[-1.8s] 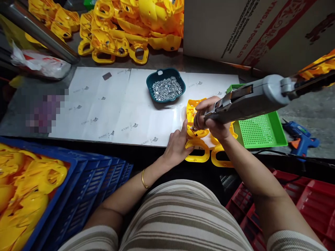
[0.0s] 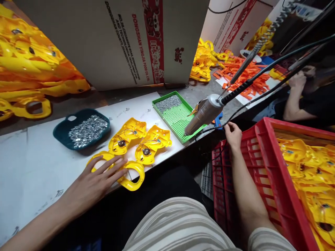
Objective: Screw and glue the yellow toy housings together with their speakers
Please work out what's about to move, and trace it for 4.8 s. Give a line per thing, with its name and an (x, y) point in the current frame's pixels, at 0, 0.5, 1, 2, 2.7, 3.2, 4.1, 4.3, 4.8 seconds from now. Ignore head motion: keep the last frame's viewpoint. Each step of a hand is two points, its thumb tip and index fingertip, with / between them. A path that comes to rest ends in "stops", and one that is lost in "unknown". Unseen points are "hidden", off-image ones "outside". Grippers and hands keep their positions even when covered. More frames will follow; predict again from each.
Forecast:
blue glue gun: (218, 120) (233, 130) (228, 173) (187, 153) (187, 152) (186, 152) (168, 133) (167, 131) (164, 131)
yellow toy housing with speaker: (120, 142) (122, 142) (114, 147) stops
yellow toy housing with speaker: (147, 152) (139, 157) (138, 159) (131, 166) (132, 167) (133, 166) (136, 162) stops
left hand: (114, 176)/(128, 170) (119, 173)/(126, 161) (169, 155)/(157, 133) (168, 161)/(156, 138) (169, 161)/(157, 138) (169, 161)/(157, 138) (145, 142)/(132, 126) (146, 139)/(134, 125) (146, 139)/(133, 125)
right hand: (226, 124)/(227, 123) (222, 139)/(224, 139) (200, 179)/(197, 172) (184, 166)/(182, 165) (183, 165)/(186, 171) (184, 165)/(189, 171) (165, 145)/(169, 146) (165, 143)/(171, 147) (162, 142)/(170, 145)

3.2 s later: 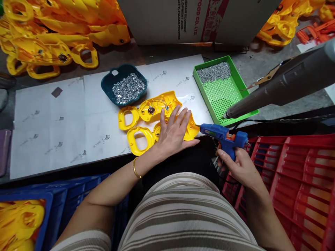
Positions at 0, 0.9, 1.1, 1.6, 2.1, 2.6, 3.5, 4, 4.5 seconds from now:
blue glue gun: (224, 137) (205, 107) (201, 103) (197, 101) (196, 101) (195, 101) (194, 101) (201, 105) (287, 152)
yellow toy housing with speaker: (149, 110) (148, 112) (149, 112) (147, 113) (147, 113) (147, 114) (147, 114) (146, 115) (143, 114)
left hand: (198, 140)/(191, 112) (179, 113)/(168, 93) stops
right hand: (217, 150)/(219, 157) (202, 123)/(202, 125) (202, 120)/(205, 126) (199, 119)/(204, 124) (199, 120)/(204, 126) (198, 120)/(204, 125) (197, 120)/(206, 126) (199, 123)/(202, 127) (267, 156)/(258, 150)

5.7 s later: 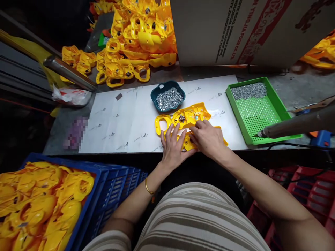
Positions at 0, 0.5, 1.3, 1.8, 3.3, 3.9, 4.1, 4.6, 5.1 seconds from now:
left hand: (195, 149)/(186, 131) (195, 146)/(189, 130) (217, 137)/(216, 139) (219, 138)/(217, 140) (217, 137)/(217, 128) (183, 122)/(180, 114) (182, 121)/(180, 113) (204, 111)/(204, 111) (204, 108)/(204, 108)
right hand: (191, 132)/(192, 133) (230, 136)/(227, 136) (232, 139)/(226, 134) (226, 143)/(220, 137) (220, 137)/(216, 134) (190, 112)/(188, 116) (192, 110)/(190, 112) (207, 105)/(205, 104) (207, 102)/(207, 105)

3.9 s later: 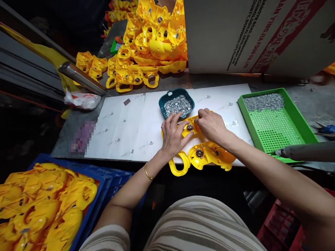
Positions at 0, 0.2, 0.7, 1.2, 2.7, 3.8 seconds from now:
yellow toy housing with speaker: (189, 128) (189, 128) (191, 128) (194, 127) (189, 127) (203, 151)
yellow toy housing with speaker: (201, 155) (201, 155) (201, 155) (201, 155) (201, 155) (198, 161)
left hand: (191, 132)/(188, 123) (191, 131)/(188, 123) (214, 122)/(215, 122) (216, 120)/(215, 120) (211, 118)/(210, 120) (203, 163)/(203, 135)
right hand: (200, 122)/(197, 126) (202, 120)/(200, 122) (220, 117)/(217, 115) (220, 115)/(219, 117) (212, 115)/(212, 116) (233, 148)/(226, 139)

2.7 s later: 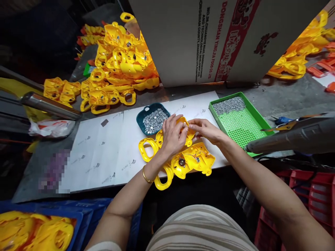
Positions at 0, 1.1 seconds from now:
yellow toy housing with speaker: (167, 139) (184, 161)
yellow toy housing with speaker: (183, 162) (182, 172)
left hand: (186, 128)/(186, 130) (185, 173)/(183, 145)
right hand: (186, 126)/(187, 126) (207, 154)/(202, 145)

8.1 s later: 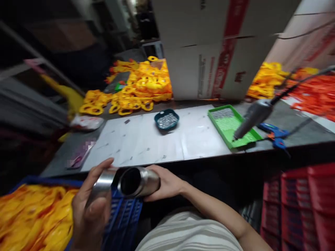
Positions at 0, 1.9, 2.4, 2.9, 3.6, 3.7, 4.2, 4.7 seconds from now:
steel thermos bottle: (141, 182) hidden hidden (159, 179) (141, 173) (137, 182) (138, 174) (142, 174)
steel thermos lid: hidden hidden hidden (106, 179) (114, 171) (110, 176) (122, 171) (114, 175)

